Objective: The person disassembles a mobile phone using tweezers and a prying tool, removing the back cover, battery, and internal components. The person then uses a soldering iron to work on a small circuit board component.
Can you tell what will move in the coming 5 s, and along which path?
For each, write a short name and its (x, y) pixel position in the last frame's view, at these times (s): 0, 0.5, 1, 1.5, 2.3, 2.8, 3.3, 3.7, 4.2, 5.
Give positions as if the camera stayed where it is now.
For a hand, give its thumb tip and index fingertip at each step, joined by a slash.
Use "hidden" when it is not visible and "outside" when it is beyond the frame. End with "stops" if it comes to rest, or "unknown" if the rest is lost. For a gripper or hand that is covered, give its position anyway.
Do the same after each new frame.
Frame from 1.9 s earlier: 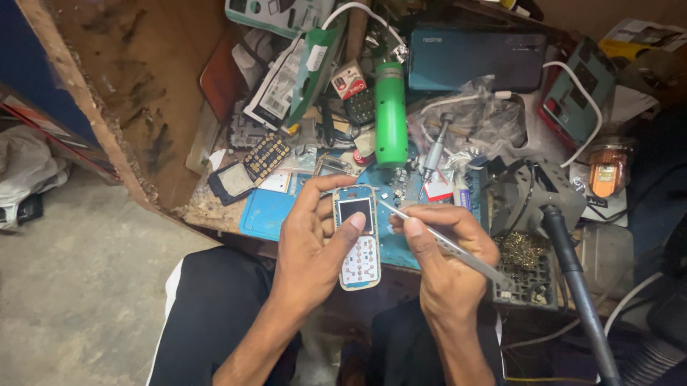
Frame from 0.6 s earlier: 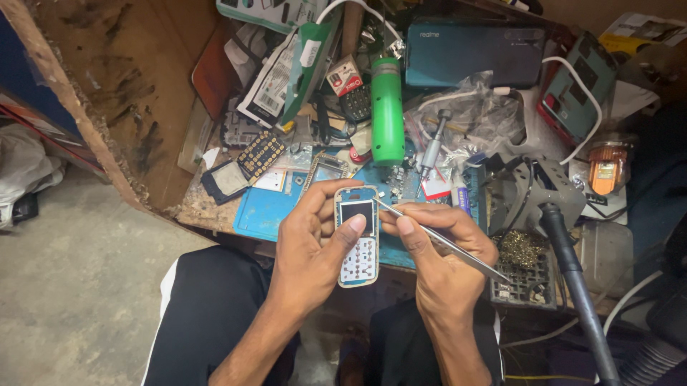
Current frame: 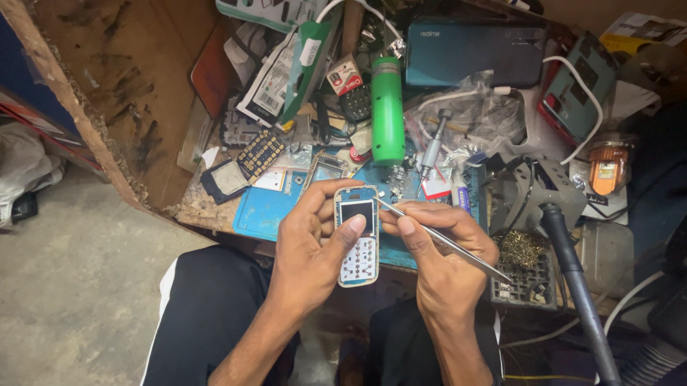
metal tweezers: (442, 240) (442, 238) (440, 238) (436, 248) (431, 257) (431, 258) (427, 259) (423, 260) (431, 259) (424, 265)
right hand: (406, 220)/(409, 213) (405, 219)/(408, 213) (401, 216)/(405, 213) (392, 221)/(398, 214) (385, 224)/(392, 219) (385, 224)/(390, 218) (383, 223)/(390, 216) (382, 222)/(391, 217) (387, 224)/(395, 220) (381, 221)/(392, 217)

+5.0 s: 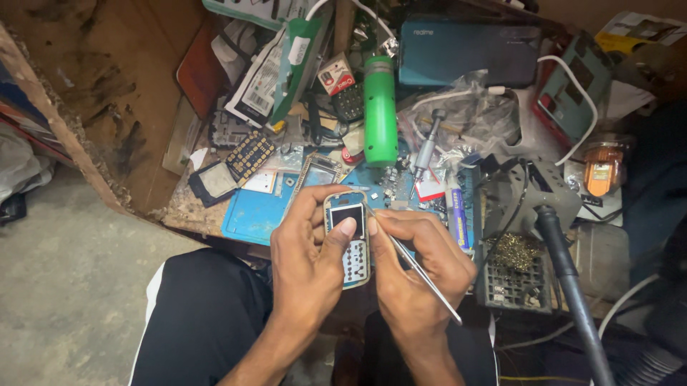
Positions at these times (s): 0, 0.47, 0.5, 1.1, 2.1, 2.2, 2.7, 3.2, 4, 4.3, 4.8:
metal tweezers: (415, 267) (429, 270) (436, 269) (454, 253) (449, 236) (437, 247) (391, 233) (382, 231) stops
blue phone circuit board with screen: (348, 239) (345, 239) (345, 238) (326, 230) (330, 279) (334, 283) (303, 276) (295, 275) stops
beige phone back housing: (349, 240) (346, 240) (346, 239) (327, 232) (338, 281) (342, 285) (312, 278) (304, 277) stops
left hand: (353, 218)/(347, 192) (347, 220)/(339, 189) (346, 220)/(338, 190) (321, 209)/(314, 171) (337, 214)/(351, 217) (346, 219)/(359, 215) (303, 210)/(314, 215) (294, 211)/(300, 214) stops
right hand: (372, 223)/(383, 218) (387, 227)/(397, 225) (393, 227)/(402, 226) (413, 213)/(430, 201) (418, 201)/(405, 194) (393, 221)/(395, 209) (371, 256)/(371, 210) (366, 187)/(366, 162) (364, 187)/(368, 173) (353, 183)/(361, 174) (347, 181)/(354, 174)

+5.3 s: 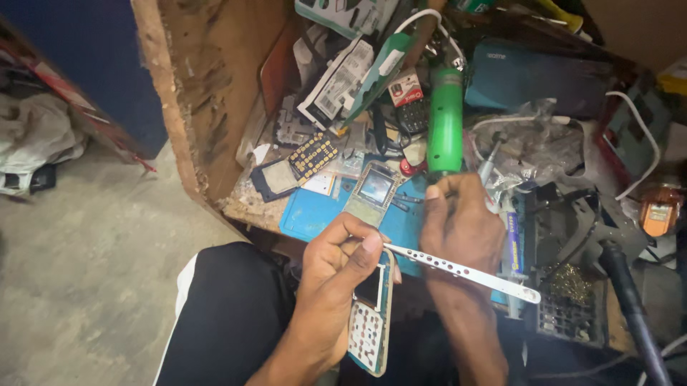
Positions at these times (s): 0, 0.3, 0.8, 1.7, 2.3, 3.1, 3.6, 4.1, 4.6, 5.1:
metal tweezers: (462, 271) (439, 298) (372, 294) (392, 282) (540, 251) (458, 277) (450, 280) (486, 288) (509, 303) (494, 278)
blue phone circuit board with screen: (371, 310) (351, 336) (293, 347) (310, 333) (401, 253) (402, 239) (403, 229) (392, 229) stops
beige phone back housing: (380, 311) (363, 341) (298, 350) (315, 341) (415, 260) (427, 242) (409, 232) (443, 219) (450, 222) (444, 217)
left hand: (373, 242)/(378, 249) (350, 268)/(353, 272) (278, 275)/(292, 276) (298, 263)/(312, 266) (400, 206)/(414, 186) (413, 227)/(399, 175) (370, 201)/(393, 166) (363, 197)/(382, 159) (368, 204)/(382, 165) (365, 204)/(376, 169)
right hand: (432, 182)/(444, 185) (418, 199)/(423, 199) (313, 227)/(310, 222) (397, 196)/(384, 180) (513, 235)/(517, 221) (419, 257)/(439, 232) (386, 271)/(426, 228) (463, 250)/(454, 222) (487, 247)/(460, 231) (474, 243)/(455, 219)

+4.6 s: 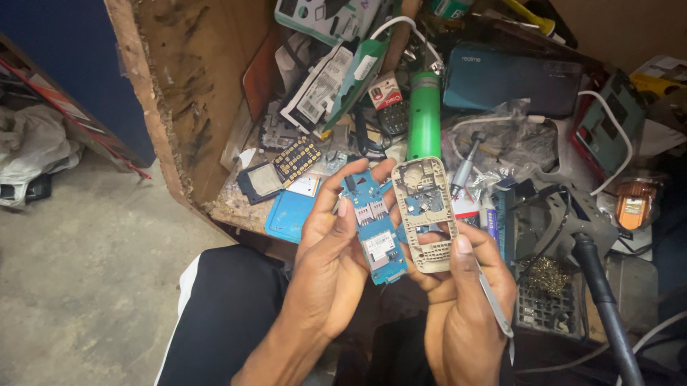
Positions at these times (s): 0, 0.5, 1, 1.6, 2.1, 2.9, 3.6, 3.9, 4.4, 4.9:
metal tweezers: (488, 295) (474, 270) (479, 277) (485, 277) (457, 261) (452, 263) (429, 257) (465, 271) (441, 264) (479, 268)
blue phone circuit board with screen: (375, 227) (370, 228) (360, 227) (346, 226) (348, 228) (331, 222) (308, 234) (323, 236) (389, 223) (432, 218)
beige phone back housing: (426, 216) (419, 211) (403, 216) (420, 216) (404, 229) (402, 224) (394, 215) stops
left hand: (347, 201)/(362, 164) (344, 201)/(356, 167) (329, 203)/(344, 166) (312, 195)/(343, 162) (312, 195)/(341, 163) (308, 196)/(312, 164) (284, 202)/(286, 180) (302, 205)/(301, 181) (399, 207)/(389, 169) (409, 197)/(409, 168)
right hand: (467, 241)/(441, 227) (453, 237)/(436, 215) (436, 243)/(444, 222) (440, 253)/(457, 232) (421, 255)/(436, 235) (411, 256)/(433, 231) (385, 255)/(416, 226) (428, 238)/(441, 224) (393, 271)/(403, 229) (461, 252)/(441, 219)

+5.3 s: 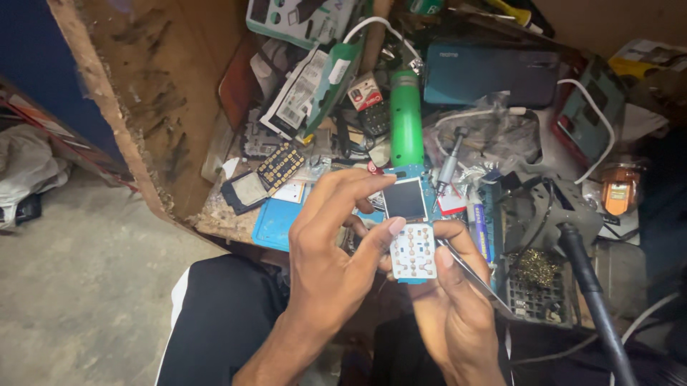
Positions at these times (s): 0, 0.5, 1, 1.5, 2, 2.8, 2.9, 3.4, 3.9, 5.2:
metal tweezers: (468, 270) (472, 271) (503, 273) (490, 271) (495, 274) (492, 275) (492, 276) (491, 276) (490, 273) (492, 268)
blue phone circuit board with screen: (410, 223) (419, 217) (463, 205) (448, 210) (453, 209) (450, 212) (450, 212) (450, 212) (448, 210) (444, 206)
phone front cover with clear window: (332, 204) (332, 204) (332, 204) (332, 204) (332, 204) (329, 200) (329, 200) (330, 201) (335, 196) (365, 187)
left hand: (399, 219)/(390, 179) (402, 265)/(402, 251) (322, 226)/(315, 213) (343, 246)/(332, 249) (342, 256)/(344, 241) (371, 261)/(376, 221) (372, 263)/(376, 222) (347, 249)/(343, 223) (305, 212)/(319, 189) (325, 188)/(314, 180)
right hand: (448, 251)/(421, 234) (456, 252)/(439, 226) (488, 243)/(473, 217) (471, 248)/(460, 221) (474, 246)/(464, 220) (471, 251)/(464, 224) (470, 251)/(463, 224) (470, 250)/(462, 224) stops

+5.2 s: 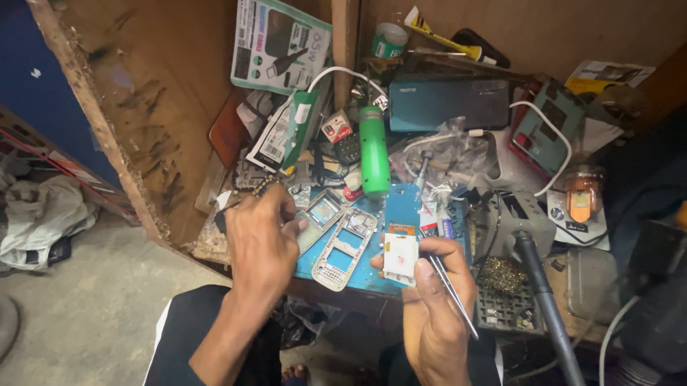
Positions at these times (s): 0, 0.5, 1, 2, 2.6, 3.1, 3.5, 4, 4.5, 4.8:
metal tweezers: (448, 286) (446, 290) (437, 291) (418, 286) (393, 276) (399, 271) (399, 272) (404, 273) (416, 271) (422, 280)
blue phone circuit board with screen: (401, 232) (400, 234) (388, 237) (376, 246) (357, 234) (376, 228) (377, 227) (384, 229) (388, 223) (388, 223)
left hand: (300, 221)/(289, 215) (291, 196)/(285, 195) (340, 264)/(324, 234) (317, 265)/(287, 219) (319, 183)/(320, 172) (332, 220)/(337, 206) (334, 211)/(337, 201) (327, 207)/(331, 195) (339, 211)/(339, 193) (372, 228)/(359, 191)
right hand: (424, 266)/(417, 244) (422, 267)/(415, 246) (412, 272)/(406, 248) (392, 279)/(393, 258) (363, 267)/(373, 245) (381, 262)/(391, 241) (382, 260)/(390, 241) (388, 261)/(394, 242) (399, 256)/(400, 237) (407, 254)/(403, 234)

